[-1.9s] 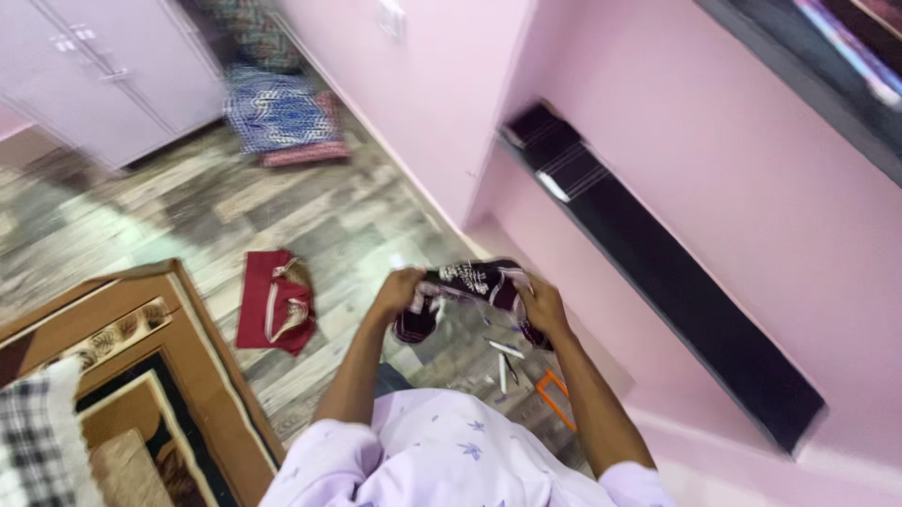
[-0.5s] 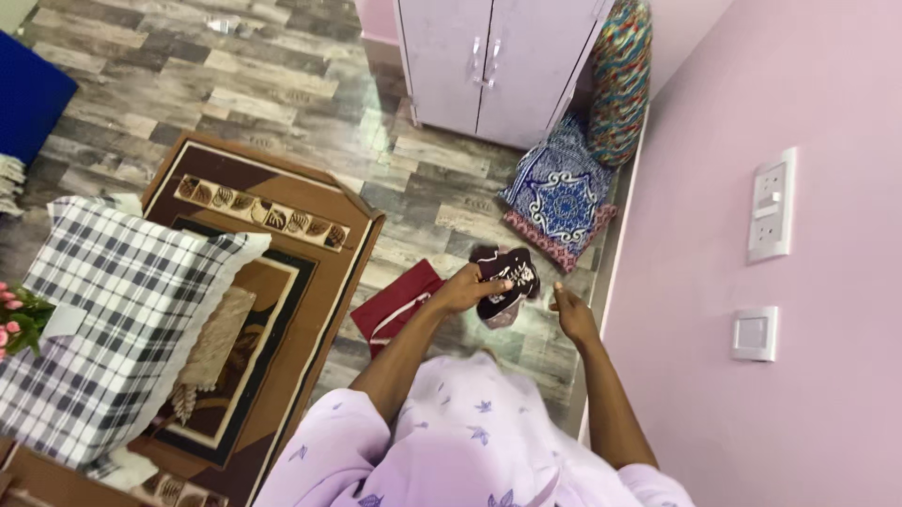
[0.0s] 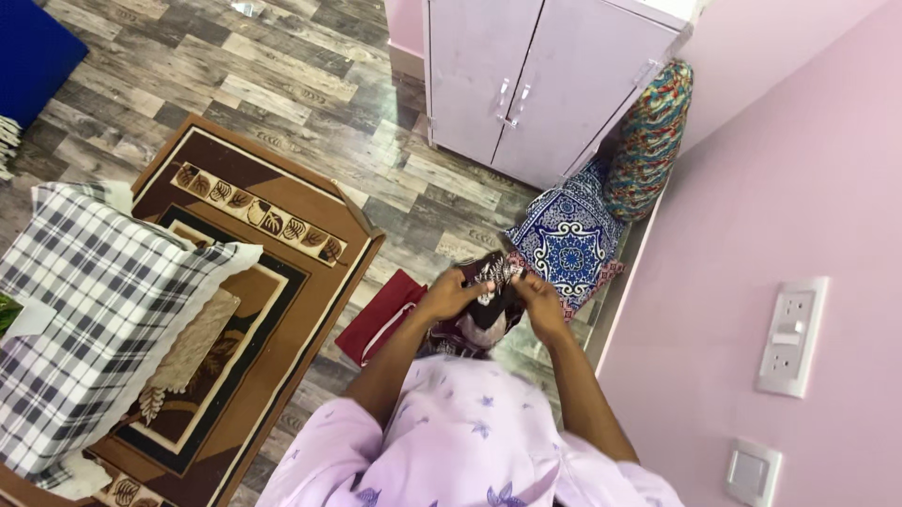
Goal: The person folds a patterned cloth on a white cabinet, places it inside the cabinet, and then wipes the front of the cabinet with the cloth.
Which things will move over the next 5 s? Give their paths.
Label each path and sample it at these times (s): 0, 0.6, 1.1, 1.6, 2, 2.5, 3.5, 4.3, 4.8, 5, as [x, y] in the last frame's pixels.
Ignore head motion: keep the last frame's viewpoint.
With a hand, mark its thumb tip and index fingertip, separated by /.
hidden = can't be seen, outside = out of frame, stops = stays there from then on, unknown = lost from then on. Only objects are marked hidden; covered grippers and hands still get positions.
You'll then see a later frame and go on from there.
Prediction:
dark purple patterned cloth: [493, 296] [520, 114] outside outside outside outside outside outside outside outside
left hand: [492, 286]/[494, 281] [485, 142]/[483, 139] outside outside outside outside outside outside outside outside
right hand: [511, 280]/[504, 288] [545, 97]/[558, 73] outside [578, 10]/outside outside outside outside outside outside outside

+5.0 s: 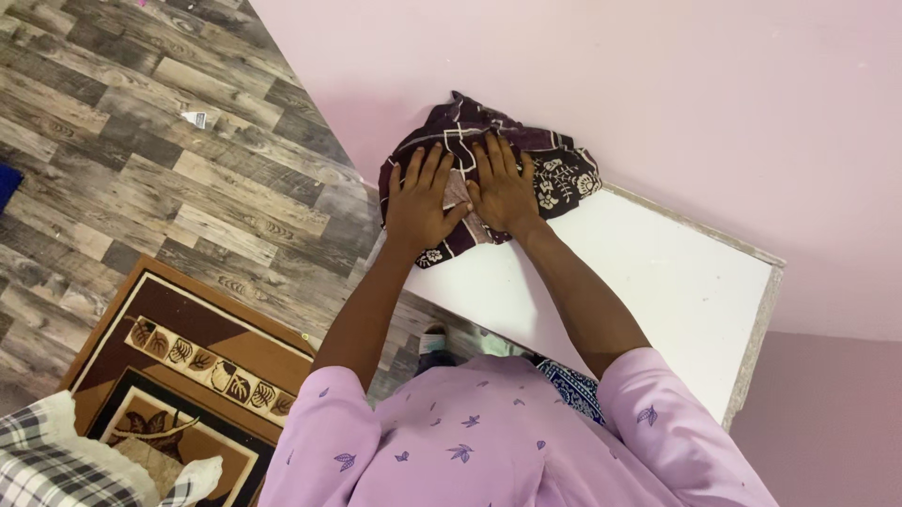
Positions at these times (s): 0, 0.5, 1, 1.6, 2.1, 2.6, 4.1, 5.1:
dark purple patterned cloth: [472, 162] [473, 176] [535, 232] [690, 307] [682, 276] [586, 209] [694, 263] [720, 214]
left hand: [470, 205]/[447, 154] [464, 215]/[445, 163] [524, 275]/[507, 224] [663, 349]/[666, 292] [657, 304]/[674, 254] [555, 237]/[566, 185] [672, 317]/[683, 246] [696, 253]/[712, 177]
right hand: [469, 183]/[477, 144] [470, 195]/[480, 159] [528, 255]/[538, 219] [674, 324]/[693, 296] [672, 289]/[702, 266] [571, 215]/[605, 191] [674, 287]/[718, 265] [704, 227]/[754, 216]

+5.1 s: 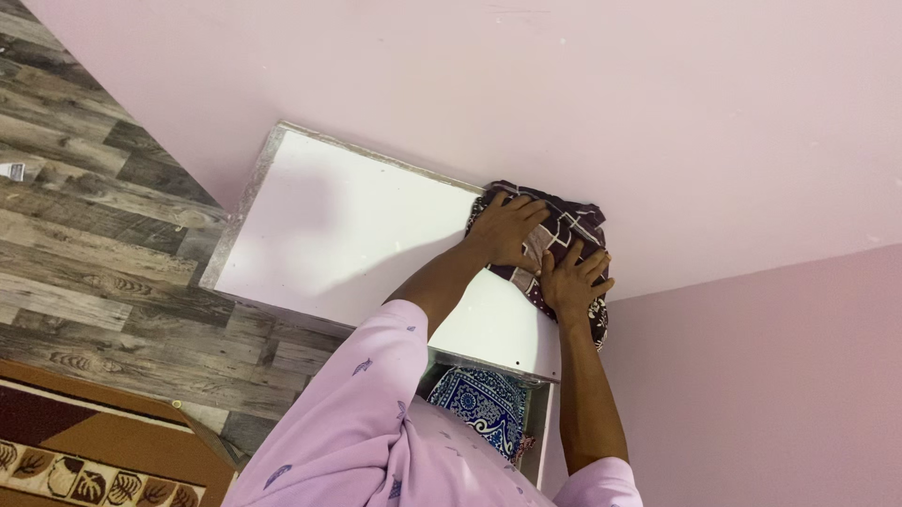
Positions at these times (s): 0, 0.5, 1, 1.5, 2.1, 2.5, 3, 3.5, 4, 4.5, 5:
dark purple patterned cloth: [554, 239] [556, 243] [433, 196] [374, 181] [372, 204] [413, 227] [472, 281] [483, 286] [476, 261] [406, 258] [364, 242]
left hand: [537, 275]/[543, 209] [526, 271]/[536, 206] [406, 240]/[402, 169] [355, 231]/[326, 156] [366, 254]/[324, 182] [415, 280]/[366, 218] [476, 331]/[427, 268] [482, 336]/[442, 271] [455, 322]/[435, 259] [384, 329]/[369, 256] [349, 329]/[334, 244]
right hand: [544, 252]/[581, 240] [543, 250]/[575, 241] [421, 213]/[454, 190] [364, 200]/[390, 168] [367, 227]/[383, 192] [415, 256]/[422, 223] [471, 311]/[477, 276] [482, 319]/[490, 281] [455, 326]/[460, 270] [391, 325]/[396, 259] [362, 332]/[357, 237]

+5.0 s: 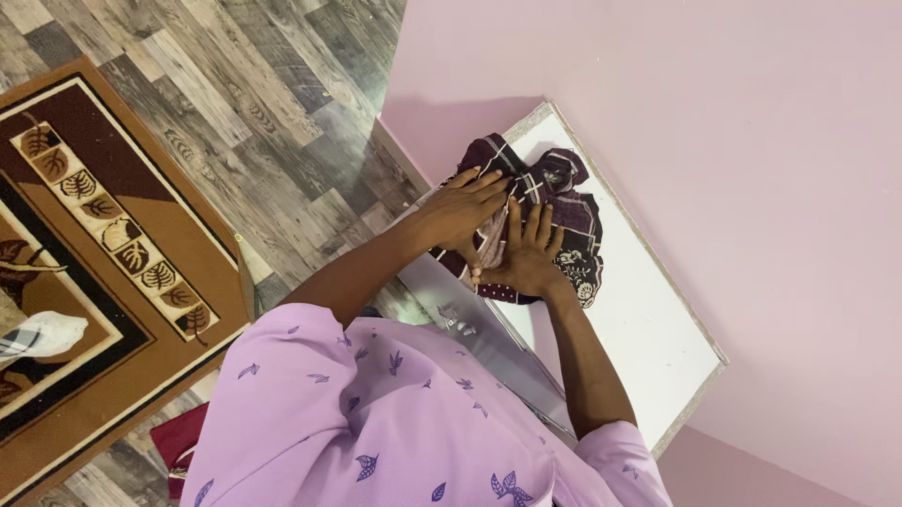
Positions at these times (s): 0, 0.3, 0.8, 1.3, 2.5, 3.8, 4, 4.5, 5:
dark purple patterned cloth: [528, 208] [540, 185] [547, 172] [549, 202] [648, 352] [521, 202] [529, 194] [550, 159] [541, 156]
left hand: [471, 272]/[504, 195] [489, 245]/[514, 165] [499, 222]/[530, 142] [516, 236]/[527, 162] [610, 378]/[636, 332] [494, 229]/[499, 168] [498, 226]/[505, 160] [519, 196]/[526, 125] [514, 177]/[525, 108]
right hand: [473, 281]/[519, 201] [491, 252]/[528, 168] [501, 229]/[541, 150] [510, 237]/[547, 201] [600, 373]/[636, 355] [526, 217]/[561, 181] [537, 181]/[568, 150] [518, 154]/[536, 126] [518, 135]/[541, 116]

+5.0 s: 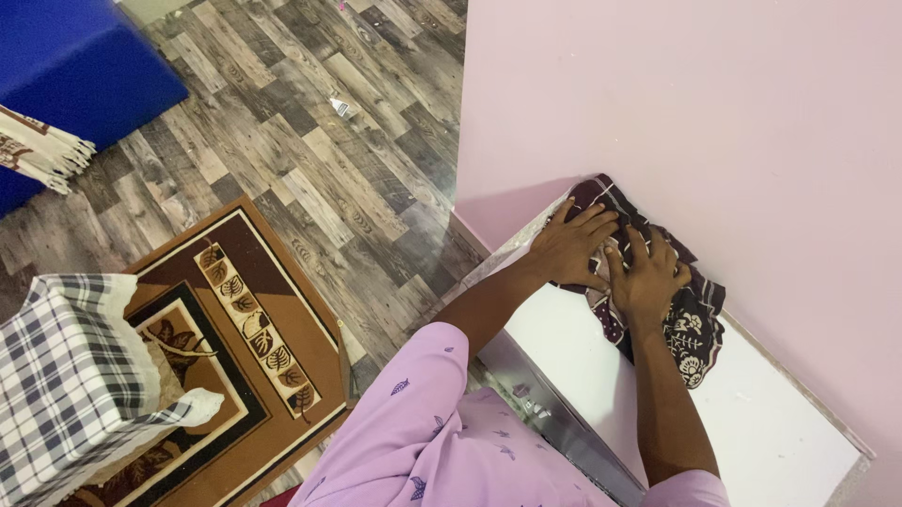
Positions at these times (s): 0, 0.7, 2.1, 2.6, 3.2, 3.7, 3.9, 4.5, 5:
dark purple patterned cloth: [634, 268] [625, 273] [640, 263] [643, 293] [759, 473] [837, 498] [826, 501] [685, 340] [616, 328]
left hand: [606, 290]/[613, 221] [605, 284]/[617, 213] [620, 242]/[621, 215] [614, 295]/[623, 249] [711, 486]/[740, 425] [805, 503]/[838, 475] [792, 494]/[832, 465] [649, 326]/[673, 292] [568, 336]/[584, 273]
right hand: [608, 249]/[631, 227] [610, 243]/[633, 230] [622, 231]/[644, 224] [622, 274]/[644, 254] [726, 464]/[758, 446] [820, 493]/[854, 492] [816, 482]/[851, 484] [663, 311]/[696, 300] [583, 309]/[612, 285]

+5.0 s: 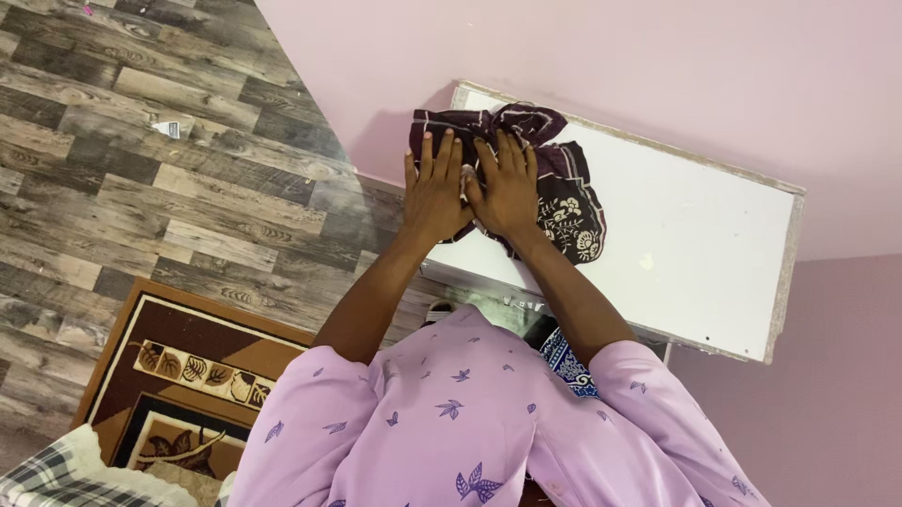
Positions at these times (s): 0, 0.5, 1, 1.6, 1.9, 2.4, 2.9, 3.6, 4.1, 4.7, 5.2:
dark purple patterned cloth: [507, 172] [553, 244] [657, 272] [691, 218] [703, 195] [721, 184] [708, 177] [706, 186] [742, 211] [746, 278] [715, 275]
left hand: [477, 205]/[455, 141] [515, 274]/[492, 215] [619, 305]/[618, 232] [658, 242]/[679, 172] [676, 220]/[699, 150] [722, 208]/[725, 138] [707, 197]/[708, 132] [702, 206]/[703, 138] [743, 252]/[735, 197] [763, 321]/[770, 265] [683, 310]/[683, 249]
right hand: [470, 174]/[482, 137] [513, 261]/[525, 219] [630, 281]/[659, 245] [674, 223]/[711, 191] [692, 199]/[732, 172] [725, 181]/[759, 151] [717, 169]/[753, 147] [707, 180]/[745, 167] [751, 222]/[785, 198] [765, 293]/[755, 287] [690, 275]/[737, 257]

